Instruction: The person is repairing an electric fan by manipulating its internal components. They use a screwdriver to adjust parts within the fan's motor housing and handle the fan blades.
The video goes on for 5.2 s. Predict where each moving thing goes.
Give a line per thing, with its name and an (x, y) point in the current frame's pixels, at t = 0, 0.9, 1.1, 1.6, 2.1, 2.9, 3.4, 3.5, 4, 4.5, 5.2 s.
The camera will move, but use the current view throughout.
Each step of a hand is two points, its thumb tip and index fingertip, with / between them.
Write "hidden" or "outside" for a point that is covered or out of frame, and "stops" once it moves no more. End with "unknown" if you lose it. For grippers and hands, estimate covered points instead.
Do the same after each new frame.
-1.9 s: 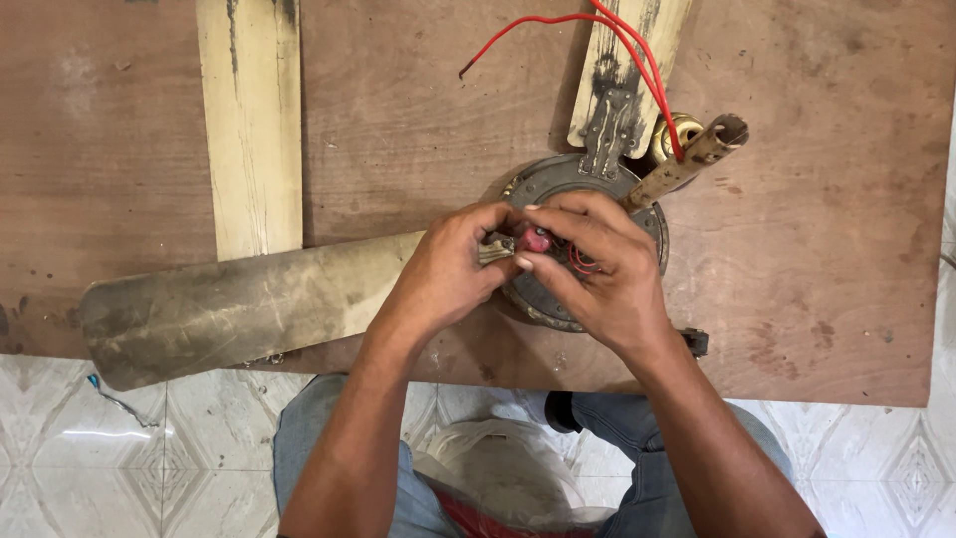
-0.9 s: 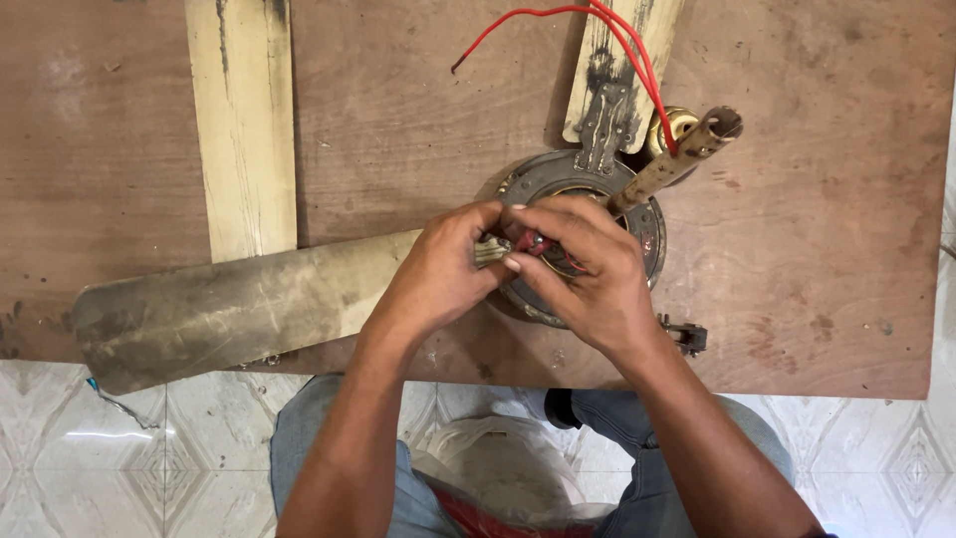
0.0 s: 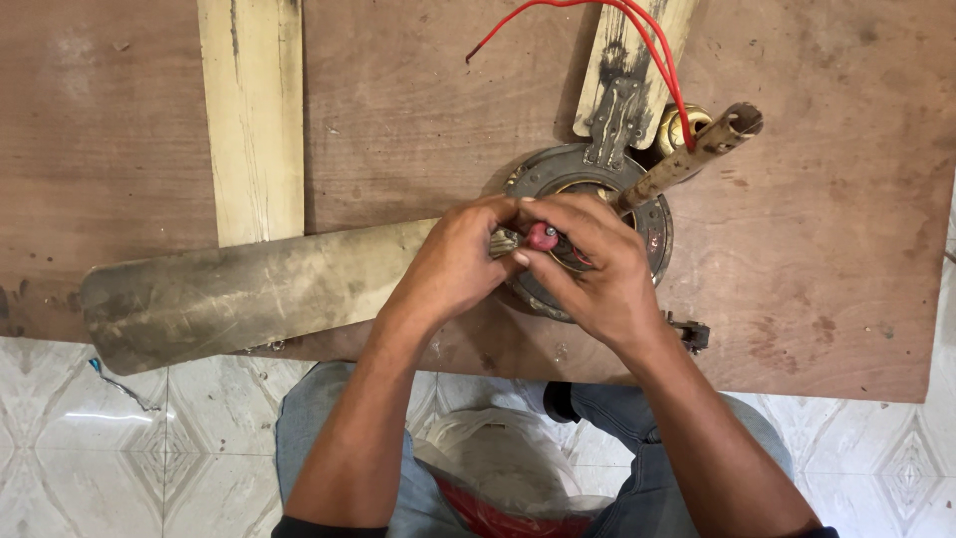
red-handled screwdriver: (539, 238) (566, 235) (564, 236) (564, 237) (563, 235) (577, 230) (586, 251) (586, 248) (590, 251) (596, 246) (615, 257)
small metal screw: hidden hidden hidden hidden hidden hidden (534, 226) (536, 225) (544, 223) (546, 220) (563, 227)
left hand: (531, 257)/(533, 223) (511, 267)/(514, 257) (502, 256)/(508, 251) (503, 263)/(504, 254) (496, 260)/(506, 251) (515, 258)/(506, 248) (526, 222)/(543, 223) (525, 221)/(544, 219) (532, 218)/(543, 224) (531, 220)/(541, 216) (559, 229)/(554, 218)
right hand: (525, 255)/(529, 199) (552, 248)/(550, 196) (552, 251)/(548, 200) (550, 249)/(549, 198) (548, 249)/(545, 198) (560, 240)/(559, 211) (544, 238)/(546, 215) (546, 237)/(547, 217) (552, 233)/(559, 221) (560, 228)/(562, 212) (569, 235)/(570, 224)

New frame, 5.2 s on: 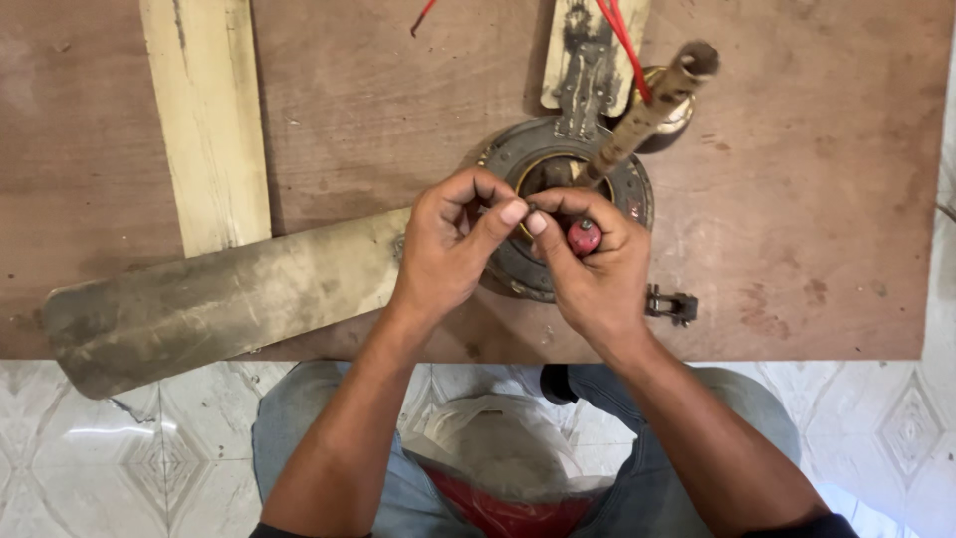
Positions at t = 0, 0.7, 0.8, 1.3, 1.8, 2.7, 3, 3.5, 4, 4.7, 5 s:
red-handled screwdriver: (584, 236) (610, 302) (584, 297) (523, 291) (531, 293) (551, 306) (543, 302) (533, 161) (508, 168) (515, 182) (516, 182)
small metal screw: (529, 208) (650, 231) (657, 239) hidden hidden hidden hidden hidden hidden hidden hidden
left hand: (523, 210)/(519, 199) (581, 335)/(584, 341) (558, 331)/(559, 337) (512, 327)/(523, 331) (518, 328)/(527, 331) (522, 348)/(537, 341) (512, 324)/(524, 304) (519, 206)/(521, 164) (497, 199)/(507, 155) (500, 209)/(512, 168) (501, 212)/(513, 170)
right hand: (536, 216)/(536, 204) (657, 242)/(654, 229) (664, 242)/(660, 234) (649, 275)/(646, 268) (646, 280)/(647, 269) (592, 314)/(588, 269) (552, 317)/(548, 262) (515, 192)/(525, 110) (503, 188)/(507, 134) (498, 198)/(513, 150) (498, 200)/(513, 149)

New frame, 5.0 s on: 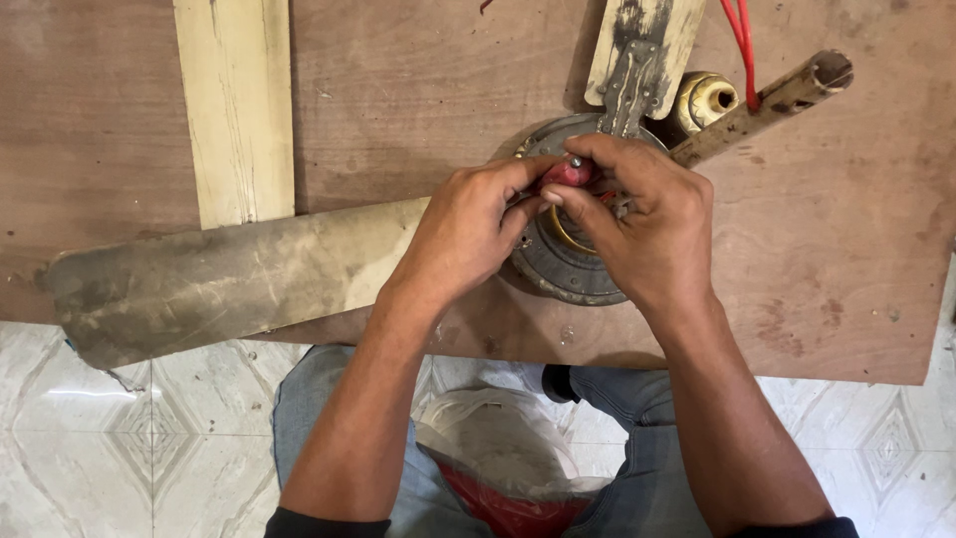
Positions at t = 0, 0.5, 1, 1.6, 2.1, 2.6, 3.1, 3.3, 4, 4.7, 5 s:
red-handled screwdriver: (569, 173) (568, 175) (554, 183) (556, 182) (552, 178) (551, 179) (551, 183) (551, 186) stops
left hand: (547, 203)/(565, 161) (546, 204)/(564, 161) (541, 209)/(553, 166) (544, 206)/(547, 175) (546, 201)/(540, 171) (543, 200)/(547, 153) (538, 209)/(551, 161) (541, 209)/(550, 161) (548, 214)/(540, 174) (550, 221)/(535, 182) (534, 221)/(541, 165)
right hand: (550, 191)/(574, 140) (551, 192)/(574, 143) (536, 200)/(562, 156) (541, 195)/(564, 154) (545, 192)/(560, 144) (538, 195)/(554, 142) (541, 194)/(564, 162) (541, 197)/(563, 166) (543, 205)/(553, 163) stops

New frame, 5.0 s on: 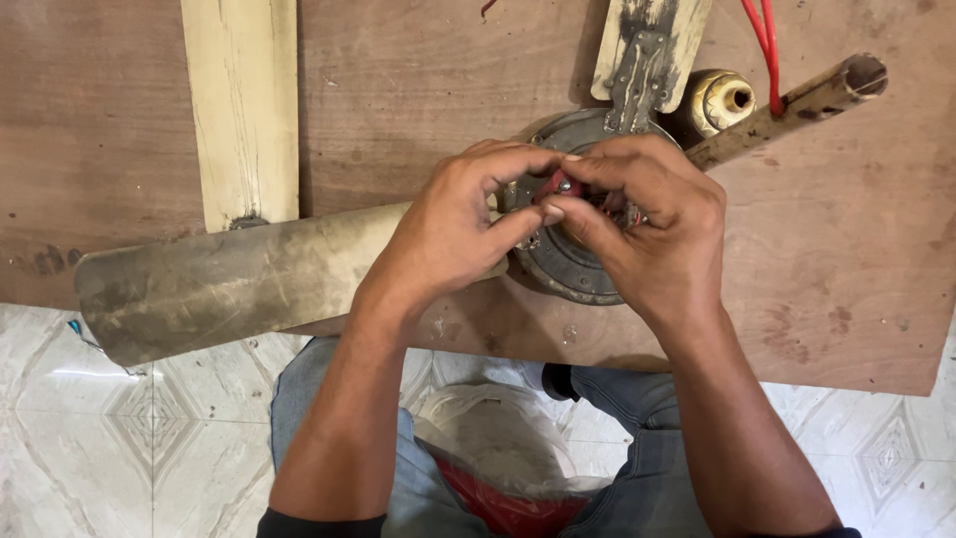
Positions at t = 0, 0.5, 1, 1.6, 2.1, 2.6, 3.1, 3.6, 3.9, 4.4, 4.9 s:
left hand: (545, 217)/(555, 158) (559, 217)/(552, 176) (558, 217)/(544, 184) (546, 218)/(552, 175) (556, 223)/(562, 184) (556, 226)/(564, 190) (556, 229)/(565, 193) (553, 232)/(556, 194) (557, 230)/(558, 198) (554, 232)/(557, 197) (555, 231)/(553, 191)
right hand: (550, 205)/(571, 164) (549, 207)/(567, 166) (551, 209)/(561, 165) (552, 207)/(572, 168) (554, 210)/(568, 167) (552, 214)/(571, 172) (543, 217)/(572, 178) (542, 222)/(577, 173) (547, 217)/(581, 184) (544, 221)/(575, 186) (545, 219)/(570, 176)

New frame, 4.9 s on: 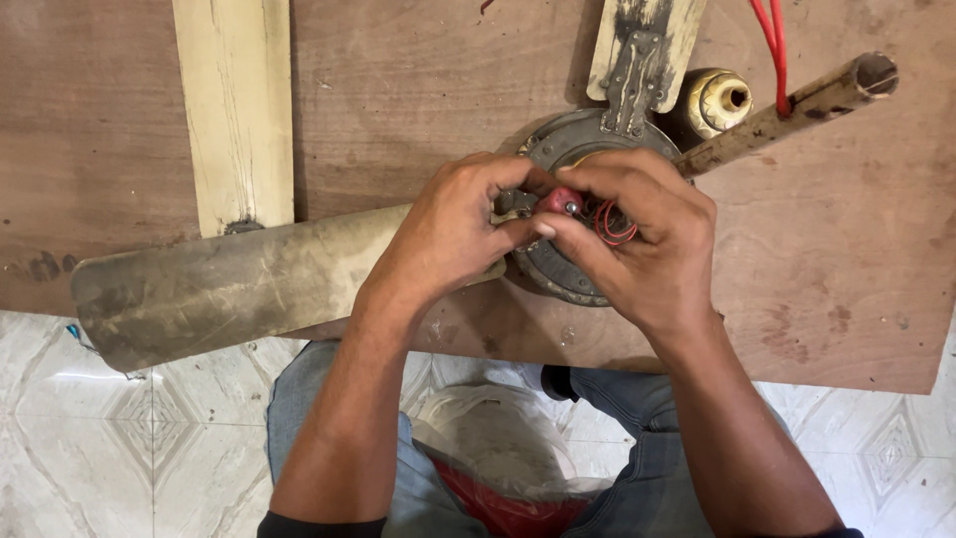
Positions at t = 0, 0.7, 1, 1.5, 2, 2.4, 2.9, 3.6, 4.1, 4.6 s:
red-handled screwdriver: (560, 203) (559, 204) (556, 211) (556, 208) (555, 208) (555, 207) (556, 200) (552, 201) (550, 200) (575, 179)
left hand: (553, 231)/(550, 191) (550, 232)/(550, 197) (548, 232)/(559, 192) (547, 231)/(555, 197) (548, 232)/(556, 192) (544, 228)/(551, 186) (547, 224)/(549, 189) (546, 224)/(549, 187) (545, 223)/(555, 185) (563, 200)/(577, 138)
right hand: (542, 220)/(567, 176) (538, 228)/(575, 180) (540, 227)/(570, 189) (539, 227)/(572, 190) (540, 227)/(573, 191) (544, 224)/(568, 184) (544, 216)/(570, 180) (538, 219)/(559, 177) (532, 219)/(559, 177) (562, 205)/(596, 135)

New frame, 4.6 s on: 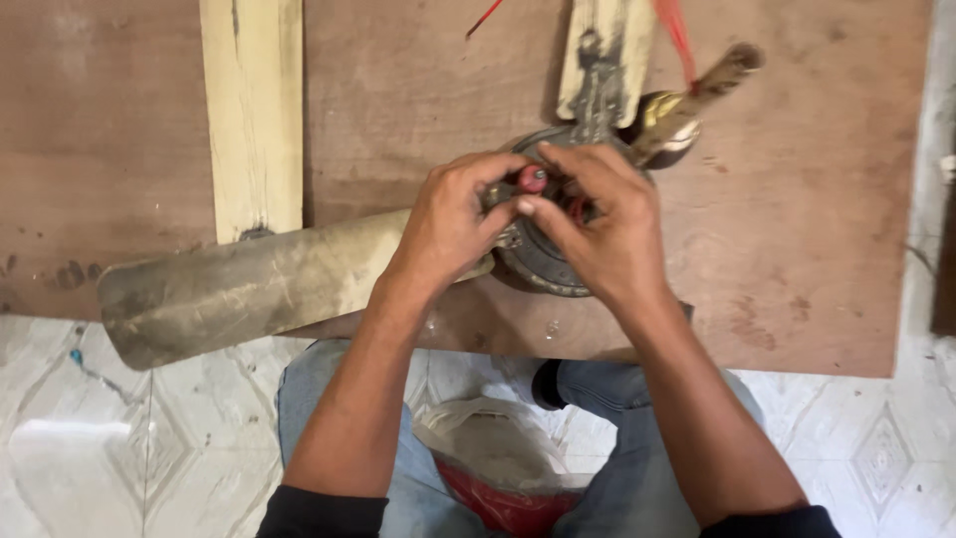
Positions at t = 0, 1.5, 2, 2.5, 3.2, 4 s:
left hand: (525, 201)/(530, 148) (538, 245)/(532, 212) (543, 233)/(561, 170) (534, 227)/(540, 178) (529, 229)/(535, 183) (521, 228)/(527, 178)
right hand: (522, 202)/(544, 144) (592, 281)/(587, 283) (588, 280)/(582, 281) (588, 279)/(583, 277) (588, 279)/(582, 276) (571, 309)/(561, 311)

